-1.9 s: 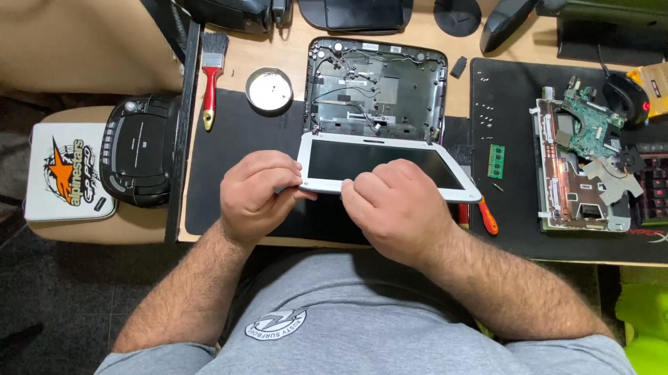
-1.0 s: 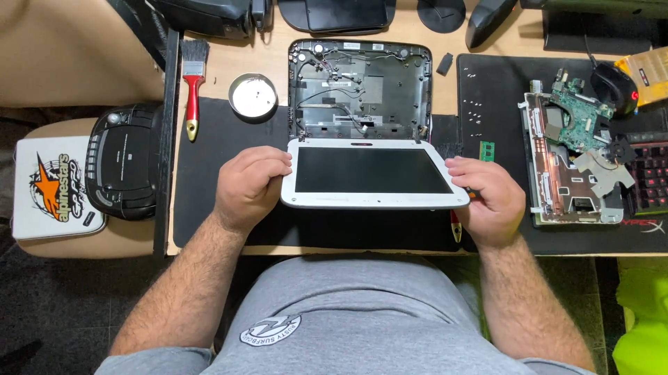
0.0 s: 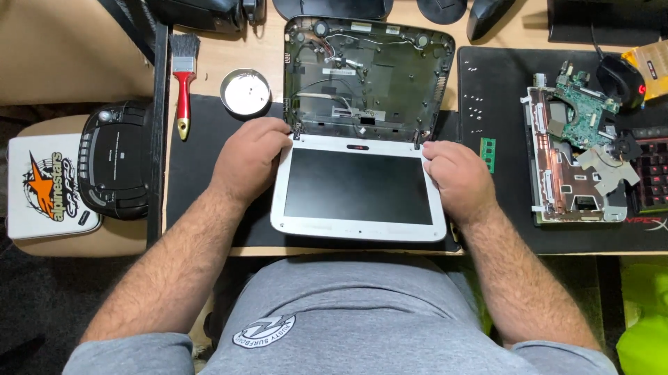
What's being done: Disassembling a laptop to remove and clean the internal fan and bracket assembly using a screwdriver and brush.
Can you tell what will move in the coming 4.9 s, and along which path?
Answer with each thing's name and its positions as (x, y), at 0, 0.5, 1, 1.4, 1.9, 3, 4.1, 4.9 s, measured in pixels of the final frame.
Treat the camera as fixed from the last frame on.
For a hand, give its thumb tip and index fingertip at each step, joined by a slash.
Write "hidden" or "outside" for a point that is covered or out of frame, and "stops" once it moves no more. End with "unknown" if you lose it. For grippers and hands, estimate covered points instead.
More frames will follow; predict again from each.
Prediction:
small laptop with white screen bezel and empty black base: (362, 130) (363, 132) (363, 133) (364, 137) (365, 144) (360, 147) (362, 148) (364, 150)
left hand: (285, 142)/(287, 140) (290, 143)/(286, 147) (304, 143)/(305, 143) (307, 152)/(308, 148) (295, 163)/(305, 158) (284, 163)/(287, 154) (282, 162)/(288, 130) (282, 160)/(286, 129)
right hand: (421, 162)/(428, 165) (426, 166)/(420, 160) (418, 162)/(406, 155) (412, 173)/(398, 157) (419, 185)/(404, 171) (359, 193)/(348, 167) (394, 192)/(400, 165) (418, 192)/(420, 170)

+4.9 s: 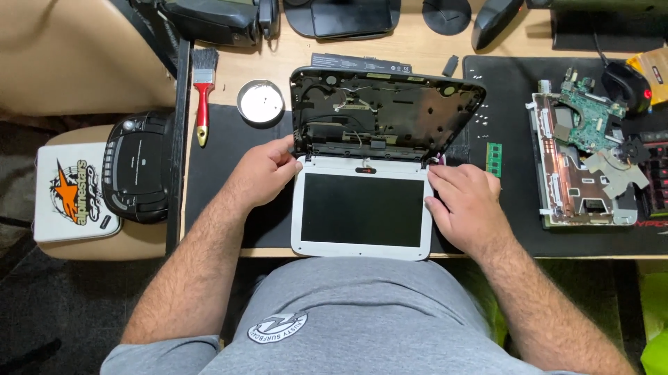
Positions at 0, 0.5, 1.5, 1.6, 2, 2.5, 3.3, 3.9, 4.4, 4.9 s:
small laptop with white screen bezel and empty black base: (374, 156) (372, 157) (372, 158) (372, 157) (372, 157) (366, 142) (366, 142) (366, 142) (361, 135) (355, 125)
orange-handled screwdriver: (469, 202) (469, 202) (469, 202) (469, 202) (469, 202) (469, 202) (469, 202) (485, 204) (497, 206) (483, 207)
left hand: (295, 166)/(299, 137) (295, 167)/(301, 146) (289, 188)/(299, 138) (287, 193)/(294, 141) (292, 190)/(293, 140) (291, 179)/(288, 132) (253, 168)/(247, 154) (298, 141)/(270, 92) (281, 81)/(290, 82) (279, 76)/(286, 68)
right hand: (427, 196)/(428, 175) (436, 184)/(434, 171) (436, 210)/(437, 209) (434, 218)/(436, 215) (423, 260)/(431, 216) (422, 250)/(431, 202) (421, 245)/(427, 207) (441, 219)/(451, 202) (473, 217)/(480, 204) (473, 218)/(477, 197)

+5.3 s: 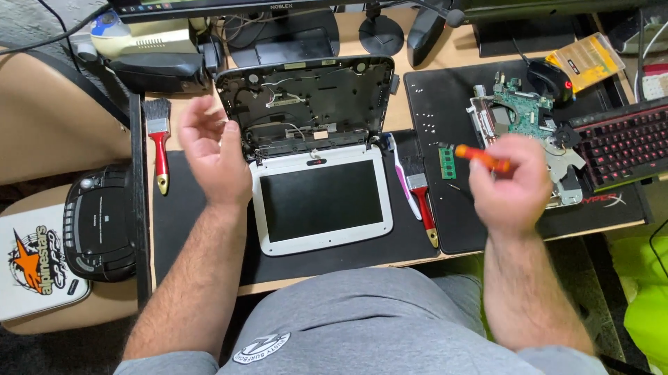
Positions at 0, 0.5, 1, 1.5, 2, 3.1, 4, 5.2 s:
orange-handled screwdriver: (479, 157) (457, 83) (446, 87) (442, 88) (453, 91) (367, 157) (366, 166) (386, 139)
tiny silver screw: hidden hidden hidden hidden (418, 101) (325, 173) (323, 177) (365, 149)
left hand: (230, 124)/(206, 101) (315, 179)/(315, 185) (315, 179)/(314, 186) (315, 179)/(314, 185) (316, 180)/(315, 186) (320, 174)/(325, 167) (319, 176)/(326, 176) (338, 204)/(338, 186)
right hand: (483, 153)/(491, 154) (459, 83)/(467, 67) (449, 88)/(452, 72) (444, 89)/(447, 74) (457, 88)/(460, 72) (379, 151)/(384, 135) (368, 166)/(380, 144) (382, 141)/(393, 121)

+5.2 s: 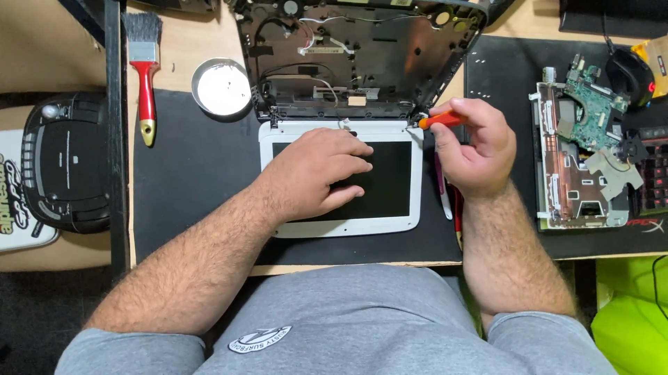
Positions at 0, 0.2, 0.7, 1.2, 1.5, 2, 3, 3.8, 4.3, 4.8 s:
orange-handled screwdriver: (439, 121) (437, 122) (426, 127) (425, 125) (428, 127) (427, 129) (431, 127) stops
right hand: (435, 123)/(456, 100) (434, 127)/(457, 104) (419, 132)/(431, 111) (422, 125)/(437, 118) (431, 125)/(448, 124) (416, 127)/(440, 132) (426, 126)/(447, 126) (423, 120)/(454, 118) (411, 124)/(430, 116) (413, 122)/(442, 121)

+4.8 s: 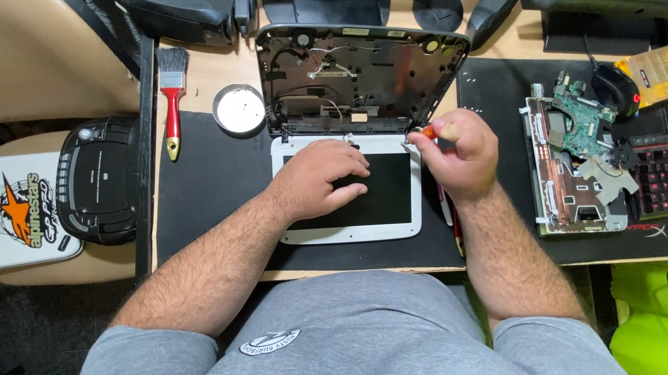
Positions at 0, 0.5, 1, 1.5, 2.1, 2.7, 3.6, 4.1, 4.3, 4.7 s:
orange-handled screwdriver: (427, 133) (428, 129) (423, 132) (423, 133) (523, 91) (505, 87) (521, 108) (425, 172) (423, 172) (426, 181)
tiny silver screw: hidden hidden hidden hidden hidden (473, 80) (461, 102) (367, 183) stops
right hand: (412, 132)/(437, 131) (410, 131)/(435, 123) (412, 132)/(432, 127) (411, 132)/(433, 127) (534, 93)/(559, 84) (503, 87)/(524, 83) (536, 105)/(564, 107) (441, 170)/(466, 159) (441, 171)/(467, 161) (439, 190)/(473, 179)

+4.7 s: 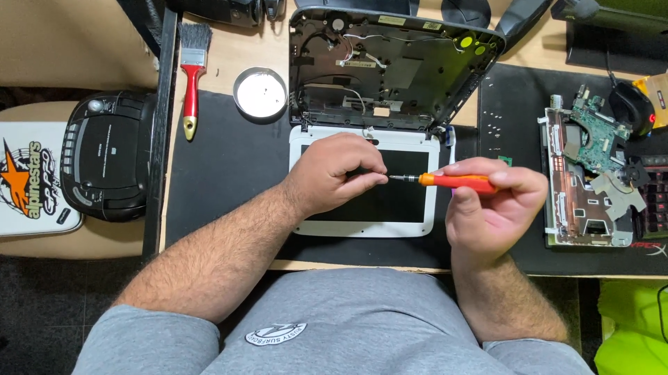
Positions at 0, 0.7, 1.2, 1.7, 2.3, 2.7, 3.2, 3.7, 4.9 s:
orange-handled screwdriver: (451, 181) (415, 195) (415, 194) (416, 188) (319, 234) (309, 232) (305, 232) hidden hidden
tiny silver screw: (388, 177) (384, 187) (384, 190) (383, 186) (300, 235) (291, 232) (292, 233) hidden hidden
left hand: (386, 175)/(388, 173) (379, 187)/(380, 182) (381, 191)/(380, 185) (383, 190)/(384, 183) (277, 230)/(276, 225) (287, 233)/(283, 228) (287, 235)/(284, 228) (288, 236)/(291, 228) (305, 229)/(299, 227)
right hand: (465, 191)/(500, 183) (404, 205)/(428, 199) (403, 206)/(425, 189) (416, 197)/(440, 175) (325, 240)/(320, 229) (314, 239)/(306, 226) (312, 238)/(299, 228) (290, 245)/(278, 243) (296, 244)/(283, 237)

